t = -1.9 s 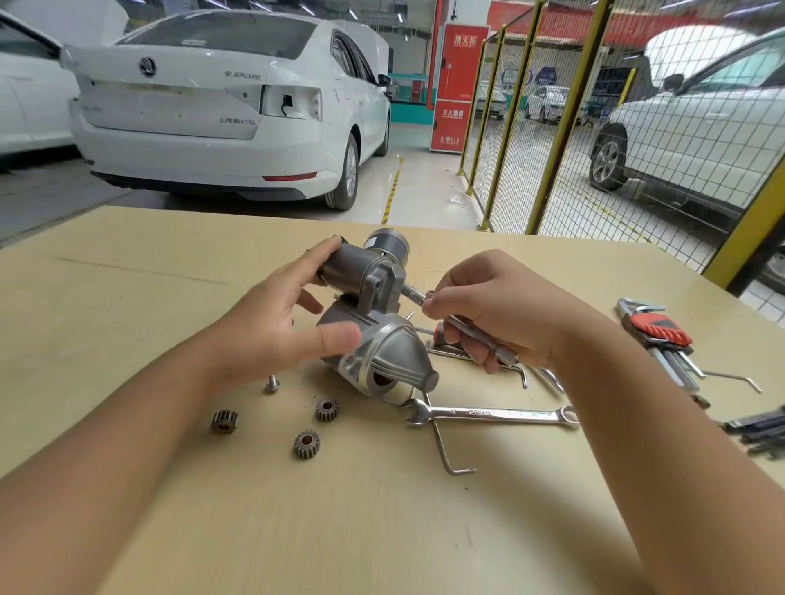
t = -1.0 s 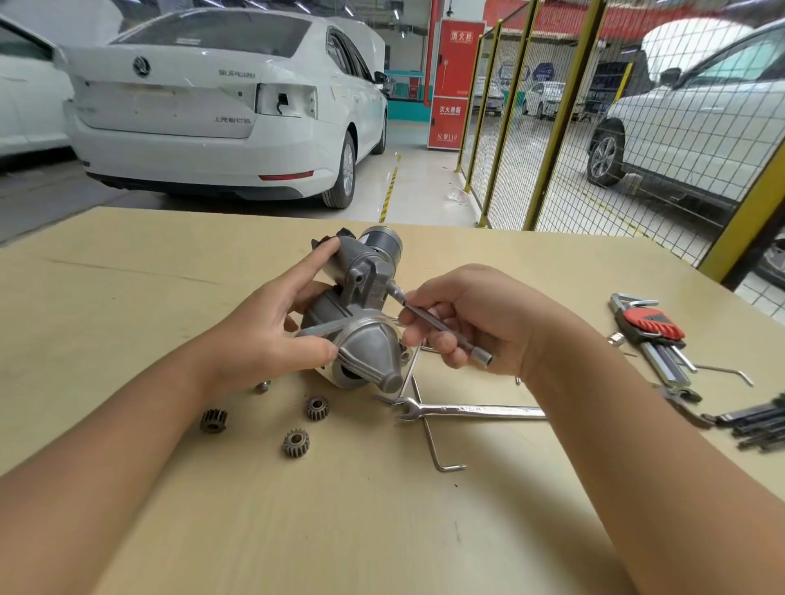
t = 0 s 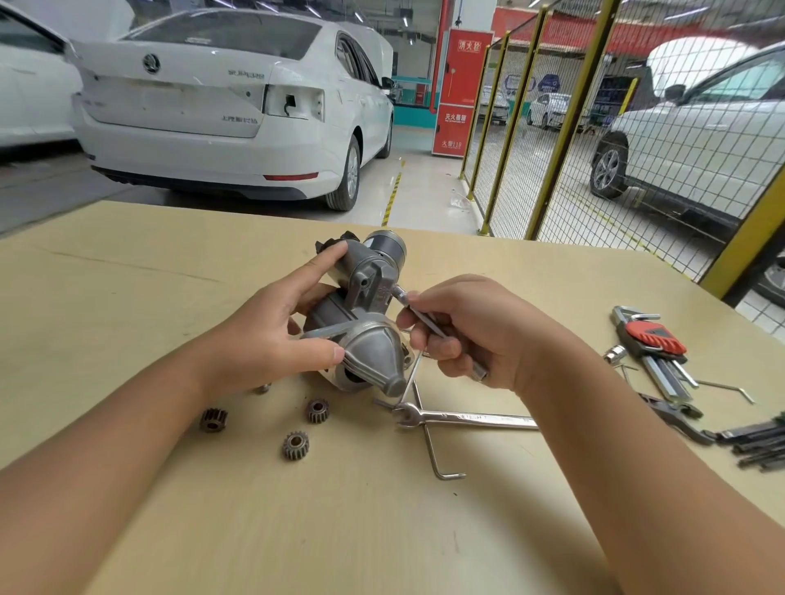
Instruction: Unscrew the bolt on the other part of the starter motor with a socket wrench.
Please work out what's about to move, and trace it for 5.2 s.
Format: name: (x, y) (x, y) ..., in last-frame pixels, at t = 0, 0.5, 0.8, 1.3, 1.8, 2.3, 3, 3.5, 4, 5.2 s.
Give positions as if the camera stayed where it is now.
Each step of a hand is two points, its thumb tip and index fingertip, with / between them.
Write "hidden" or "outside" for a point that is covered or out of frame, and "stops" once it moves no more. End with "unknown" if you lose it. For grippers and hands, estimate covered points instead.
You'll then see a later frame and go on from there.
silver starter motor drive housing: (362, 337) (374, 342) (385, 345) (382, 342) (382, 339) (382, 340) (385, 341) (390, 346) stops
cylindrical solenoid with black cap: (350, 260) (349, 267) (352, 272) (349, 271) (344, 272) (345, 274) (345, 276) stops
chrome socket wrench: (438, 331) (433, 315) (420, 296) (425, 298) (417, 290) (417, 289) (442, 302) (444, 306) (443, 308) (476, 390)
left hand: (341, 355)/(352, 242) (363, 366)/(362, 243) (369, 345)/(366, 248) (315, 262)/(325, 245) (323, 241)/(336, 261) (329, 236)/(344, 258) (322, 236)/(341, 256) (332, 241)/(350, 262) stops
right hand: (405, 302)/(401, 326) (412, 298)/(426, 332) (419, 299)/(441, 309) (425, 305)/(441, 303) (423, 294)/(436, 303) (425, 293)/(430, 309) (407, 270)/(406, 304) (410, 285)/(415, 306) (409, 287)/(411, 310) (412, 286)/(412, 314)

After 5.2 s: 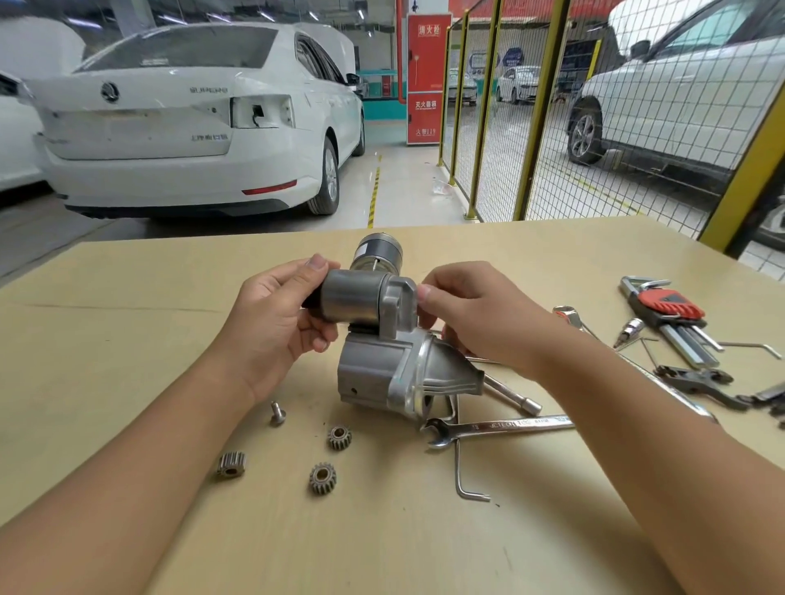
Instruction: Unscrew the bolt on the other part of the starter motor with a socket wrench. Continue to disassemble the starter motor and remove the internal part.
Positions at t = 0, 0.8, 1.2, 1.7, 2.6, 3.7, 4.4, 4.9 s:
silver starter motor drive housing: (401, 361) (402, 361) (402, 360) (402, 361) (403, 361) (404, 357) (360, 361) (352, 343)
cylindrical solenoid with black cap: (348, 296) (350, 297) (346, 298) (345, 298) (345, 298) (330, 298) (294, 299) (287, 303)
short steel bolt: hidden hidden hidden hidden (419, 299) (432, 270) hidden hidden
left hand: (324, 258)/(346, 272) (323, 258)/(345, 271) (323, 258)/(343, 273) (322, 258)/(342, 275) (322, 258)/(342, 273) (318, 261)/(334, 280) (294, 260)/(287, 283) (298, 263)/(297, 285)
right hand: (417, 291)/(421, 321) (421, 283)/(423, 302) (421, 292)/(418, 302) (417, 289)/(415, 308) (435, 247)/(426, 267) (441, 255)/(442, 287) (346, 326)/(367, 337) (337, 409)/(343, 413)

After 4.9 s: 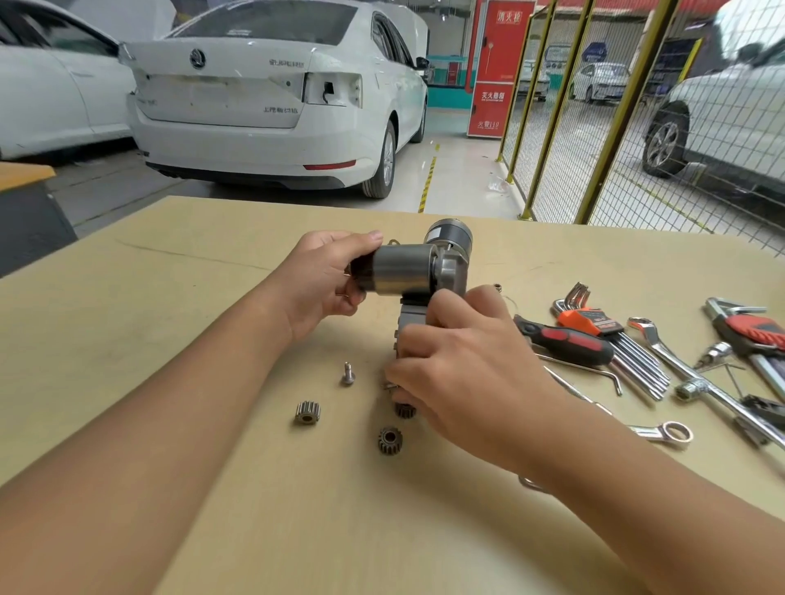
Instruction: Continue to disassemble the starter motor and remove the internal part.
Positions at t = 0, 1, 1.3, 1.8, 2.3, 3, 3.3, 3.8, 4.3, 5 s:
silver starter motor drive housing: (423, 321) (480, 320) (481, 322) (463, 314) (455, 310) (444, 302) (491, 272) (563, 221) (584, 238) (600, 244)
cylindrical solenoid with black cap: (395, 269) (379, 281) (365, 299) (362, 306) stops
small black rubber block: hidden hidden hidden hidden hidden (399, 267) (312, 228) (302, 268) (294, 296) hidden
left hand: (383, 236)/(378, 258) (384, 305)/(377, 273) (371, 325)/(363, 288) (431, 279)/(435, 279) (431, 281)/(435, 275) (399, 272)/(406, 262) (310, 232)/(318, 222) (295, 258)/(303, 255) (303, 271)/(305, 278) (333, 240)/(328, 260)
right hand: (407, 380)/(413, 385) (488, 371)/(474, 254) (486, 373)/(475, 258) (455, 358)/(464, 265) (448, 347)/(462, 265) (446, 352)/(464, 262) (477, 327)/(513, 237) (527, 275)/(613, 191) (574, 250)/(611, 222) (643, 219)/(574, 216)

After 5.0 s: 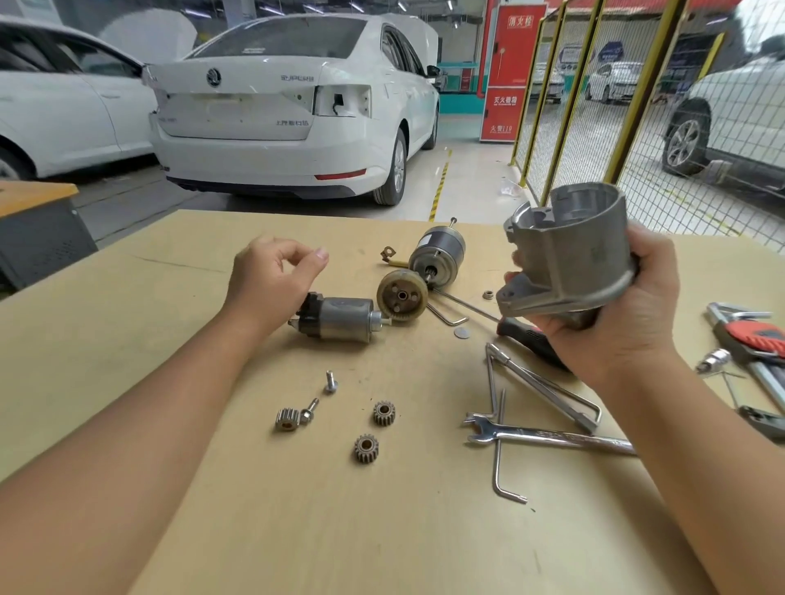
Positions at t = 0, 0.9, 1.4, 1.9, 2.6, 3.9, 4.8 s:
silver starter motor drive housing: (573, 252) (340, 194) (256, 244) (274, 260) (251, 271) stops
cylindrical solenoid with black cap: (339, 319) (339, 319) (339, 319) (339, 319) (339, 319) (339, 319) (323, 344)
pinion drive assembly with round gear base: (402, 294) (402, 294) (402, 294) (402, 294) (413, 295) (444, 314) (437, 354)
small flat metal disc: (461, 332) (461, 332) (459, 341) (458, 350) (455, 317) hidden hidden
left hand: (322, 250)/(317, 269) (379, 240)/(308, 171) (285, 278)/(251, 222) (282, 301)/(294, 232) (435, 315)/(416, 274) (442, 366)/(454, 275) (325, 397)/(353, 338)
right hand: (619, 225)/(557, 223) (494, 292)/(484, 286) (460, 335)/(459, 341) (451, 349)/(457, 344) (458, 326)/(458, 311) (433, 307)/(461, 309) (464, 273)/(476, 287)

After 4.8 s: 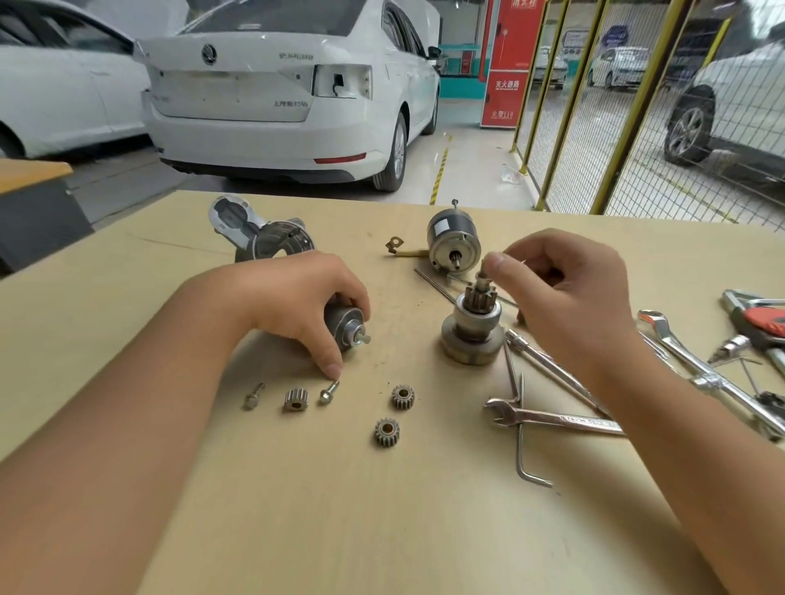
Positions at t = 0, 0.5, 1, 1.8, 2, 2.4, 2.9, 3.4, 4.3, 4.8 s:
cylindrical solenoid with black cap: (343, 325) (356, 301) (388, 270) (437, 264) (442, 253) (463, 261) (461, 243) (384, 238) (370, 277) (359, 296)
left hand: (341, 381)/(367, 321) (383, 312)/(391, 284) (404, 222)/(411, 249) (446, 213)/(449, 260) (437, 207)/(454, 259) (445, 206)/(446, 245) (463, 292)/(454, 219) (408, 259)/(375, 223) (398, 290)/(368, 248) (384, 246)/(378, 241)
right hand: (488, 254)/(499, 268) (431, 371)/(396, 378) (396, 333)/(412, 339) (454, 266)/(473, 292) (450, 260)/(481, 272) (437, 274)/(488, 242) (480, 249)/(481, 227) (537, 227)/(527, 243) (448, 311)/(468, 278) (444, 318)/(465, 279)

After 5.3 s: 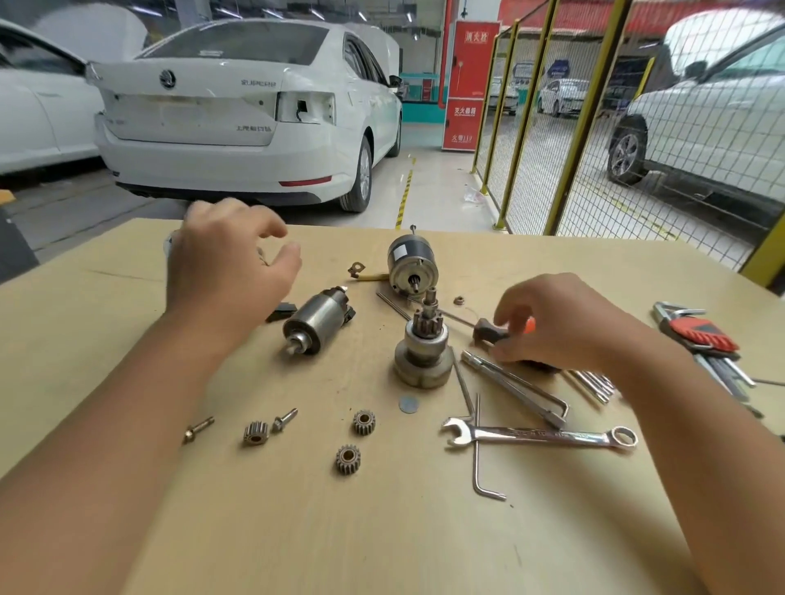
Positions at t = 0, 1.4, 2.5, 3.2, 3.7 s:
silver starter motor drive housing: (171, 250) (228, 278) (219, 277) (196, 290) (196, 290)
pinion drive assembly with round gear base: (424, 346) (424, 346) (424, 346) (402, 354) (411, 340)
left hand: (290, 239)/(280, 232) (212, 252)/(172, 233) (201, 244)/(165, 230) (334, 281)/(334, 264) (342, 324)/(311, 305)
right hand: (491, 351)/(493, 324) (406, 403)/(405, 398) (408, 330)/(419, 335) (423, 364)/(408, 329) (437, 355)/(452, 334)

